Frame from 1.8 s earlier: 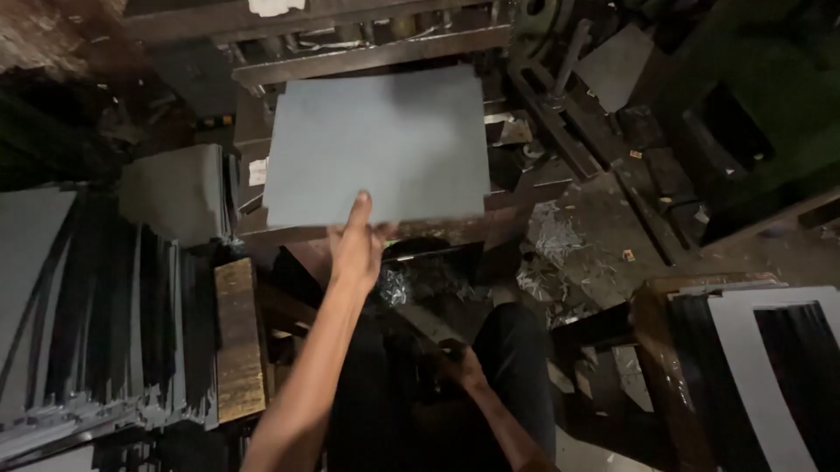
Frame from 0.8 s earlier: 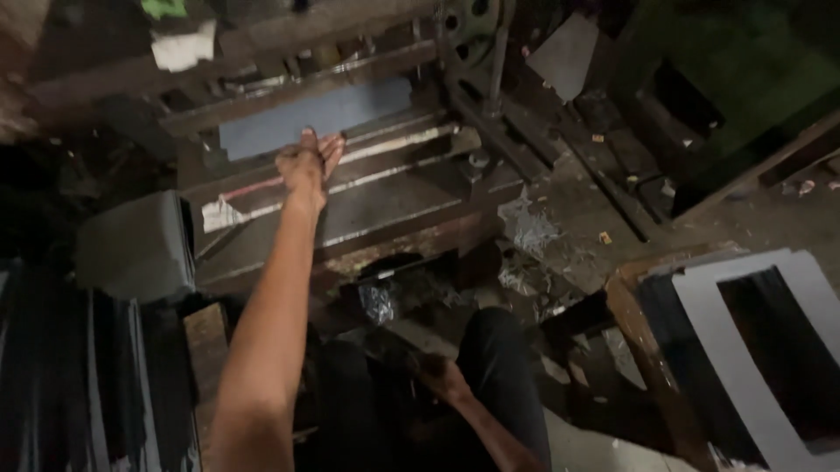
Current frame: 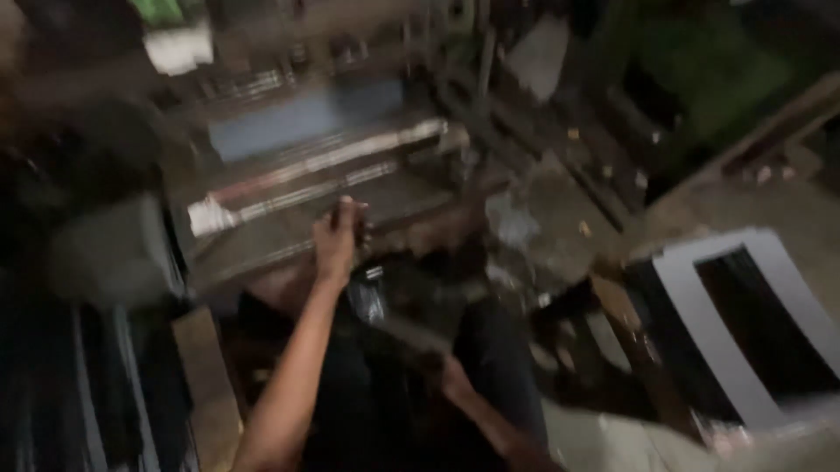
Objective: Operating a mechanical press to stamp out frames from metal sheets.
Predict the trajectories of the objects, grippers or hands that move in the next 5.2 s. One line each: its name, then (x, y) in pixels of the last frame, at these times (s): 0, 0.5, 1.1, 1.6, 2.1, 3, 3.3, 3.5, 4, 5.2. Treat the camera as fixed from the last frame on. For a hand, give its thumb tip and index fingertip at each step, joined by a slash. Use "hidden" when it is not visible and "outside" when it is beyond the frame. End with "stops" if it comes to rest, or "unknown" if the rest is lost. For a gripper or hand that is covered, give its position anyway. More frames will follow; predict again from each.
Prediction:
grey metal sheet: (307, 118) (307, 118) (307, 118) (307, 118) (307, 118) (307, 118) (307, 118) (307, 118) (307, 118) (303, 176)
flat metal strip: (417, 337) (415, 359) hidden hidden hidden hidden hidden hidden hidden hidden
left hand: (348, 199)/(364, 210) (418, 378)/(416, 364) (423, 380)/(422, 366) (414, 359)/(421, 350) (423, 386)/(426, 376) (418, 379)/(420, 361) (417, 390)/(411, 370) (413, 375)/(406, 365) (280, 162)/(296, 175) (287, 217)/(288, 206)
right hand: (434, 368)/(423, 359) (426, 388)/(424, 385) (426, 384)/(426, 380) (423, 378)/(419, 375) (433, 385)/(430, 378) (420, 382)/(420, 374) (429, 370)/(426, 378) (424, 365)/(428, 386) (422, 367)/(423, 375) (439, 367)/(436, 372)

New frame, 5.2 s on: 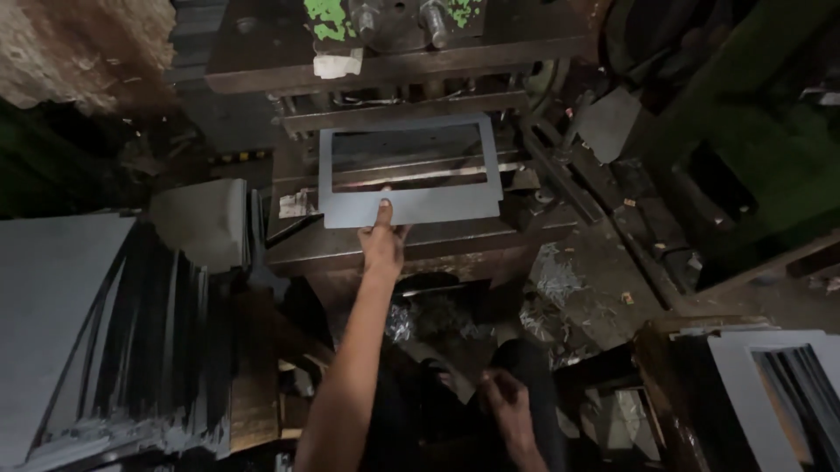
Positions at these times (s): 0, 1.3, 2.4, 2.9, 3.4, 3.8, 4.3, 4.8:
grey metal sheet: (408, 168) (543, 368) (577, 417) (560, 422) (539, 408) (509, 397) (425, 170) (415, 148)
grey stamped metal frame: (787, 400) (787, 400) (827, 411) (715, 429) (543, 418) (514, 402) (431, 169) (422, 149)
left hand: (388, 199)/(386, 191) (490, 398)/(495, 384) (534, 421)/(538, 419) (519, 420)/(506, 440) (492, 439)/(494, 438) (473, 417)/(464, 426) (350, 178)/(349, 167) (348, 149)/(335, 128)
right hand: (485, 372)/(479, 377) (750, 426)/(789, 404) (770, 433)/(809, 406) (645, 449)/(706, 416) outside/(536, 413) (527, 417)/(570, 372) (503, 175)/(505, 169) (474, 161)/(478, 150)

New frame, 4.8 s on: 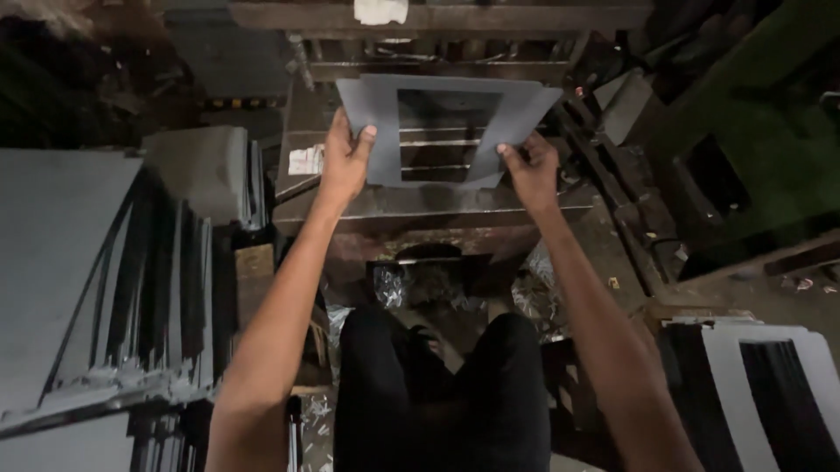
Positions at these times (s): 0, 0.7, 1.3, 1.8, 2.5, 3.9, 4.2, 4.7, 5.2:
grey metal sheet: (446, 131) (438, 119) (442, 234) (437, 363) (452, 363) (414, 309) (400, 349) (448, 149) (453, 109)
grey stamped metal frame: (449, 131) (441, 119) (442, 234) (437, 363) (456, 362) (418, 309) (406, 346) (448, 149) (453, 109)
left hand: (374, 125)/(360, 101) (381, 114)/(370, 95) (381, 218)/(377, 205) (376, 340)/(388, 340) (392, 342)/(412, 347) (438, 346)/(429, 329) (380, 339)/(383, 316) (372, 160)/(371, 148) (383, 113)/(372, 96)
right hand: (501, 148)/(505, 137) (487, 132)/(503, 117) (497, 234)/(500, 225) (487, 345)/(484, 337) (502, 348)/(499, 331) (438, 371)/(450, 331) (457, 333)/(485, 294) (510, 164)/(509, 159) (493, 132)/(505, 110)

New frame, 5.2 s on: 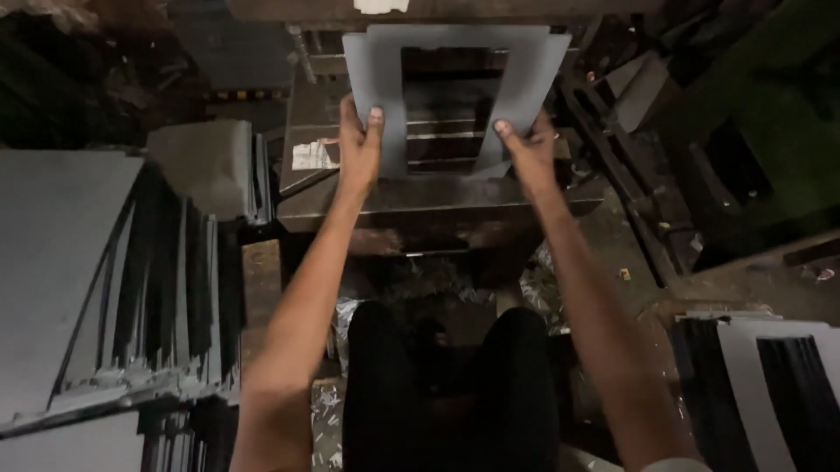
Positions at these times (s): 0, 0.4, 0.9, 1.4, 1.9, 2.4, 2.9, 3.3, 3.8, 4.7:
grey metal sheet: (453, 102) (448, 108) (444, 112) (440, 115) (446, 115) (445, 117) (442, 111) (441, 111) (445, 114) (382, 320)
grey stamped metal frame: (453, 102) (448, 108) (444, 112) (440, 115) (446, 115) (445, 117) (442, 111) (441, 111) (445, 114) (382, 320)
left hand: (381, 108)/(369, 91) (380, 112)/(376, 105) (381, 120)/(370, 117) (375, 120)/(368, 100) (373, 117)/(372, 99) (376, 123)/(375, 109) (382, 118)/(377, 105) (395, 122)/(385, 122) (397, 120)/(381, 109) (340, 326)/(346, 326)
right hand: (495, 125)/(507, 102) (494, 124)/(504, 107) (497, 128)/(505, 121) (491, 131)/(499, 118) (491, 129)/(500, 122) (495, 128)/(503, 122) (494, 123)/(497, 122) (500, 127)/(503, 119) (505, 124)/(507, 125) (423, 322)/(443, 329)

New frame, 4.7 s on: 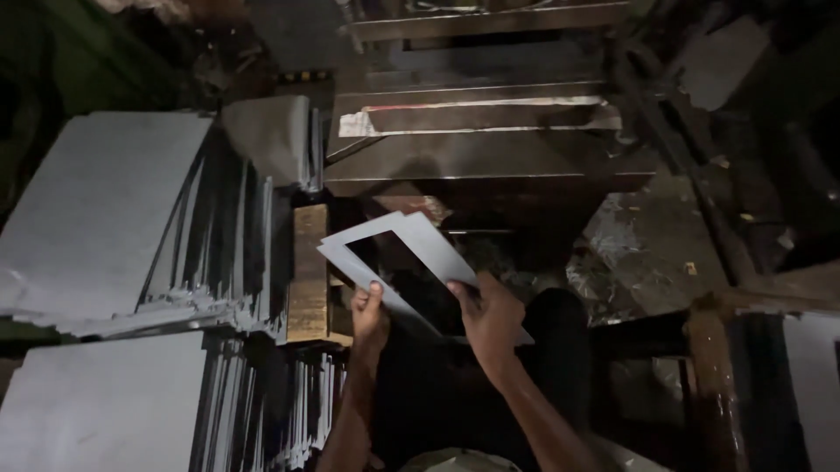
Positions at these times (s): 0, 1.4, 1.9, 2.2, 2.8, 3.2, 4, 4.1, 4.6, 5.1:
grey metal sheet: (413, 282) (436, 288) (437, 295) (438, 300) (452, 169) (471, 79) (469, 85) stops
grey stamped metal frame: (413, 282) (436, 288) (437, 295) (438, 300) (452, 169) (471, 79) (469, 85) stops
left hand: (376, 286)/(382, 286) (394, 305)/(396, 302) (396, 304)/(404, 299) (401, 310)/(405, 310) (393, 207)/(395, 191) (417, 87)/(411, 78) (415, 94)/(399, 86) (413, 93)/(404, 84) stops
right hand: (450, 284)/(469, 293) (483, 255)/(485, 249) (483, 262)/(485, 259) (482, 265)/(485, 264) (532, 174)/(543, 183) (535, 92)/(553, 77) (523, 96)/(530, 90) stops

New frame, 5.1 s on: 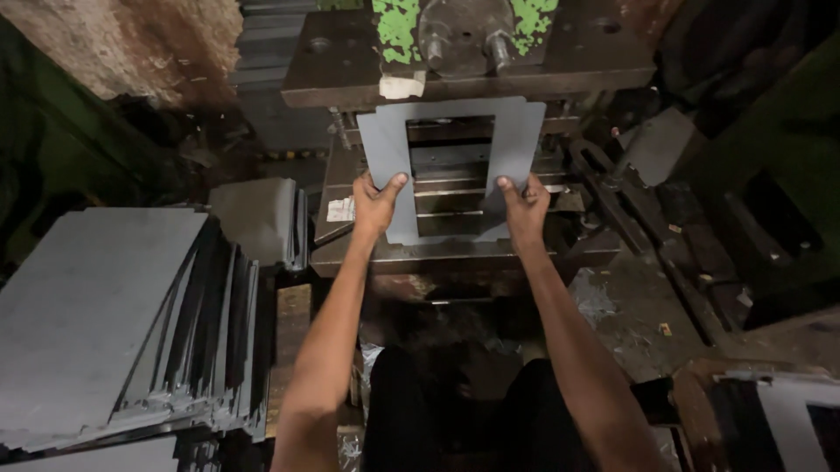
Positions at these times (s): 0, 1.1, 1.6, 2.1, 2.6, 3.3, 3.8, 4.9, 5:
grey metal sheet: (450, 173) (450, 171) (439, 169) (440, 165) (435, 161) (433, 161) (435, 160) (447, 161) (445, 161)
grey stamped metal frame: (450, 173) (450, 171) (439, 169) (440, 165) (435, 161) (433, 161) (435, 160) (447, 161) (445, 161)
left hand: (403, 174)/(399, 169) (401, 174)/(389, 171) (391, 170)/(374, 169) (395, 167)/(386, 164) (391, 170)/(381, 167) (391, 170)/(381, 166) (391, 169)/(381, 165) (408, 172)/(401, 170) (406, 174)/(396, 172)

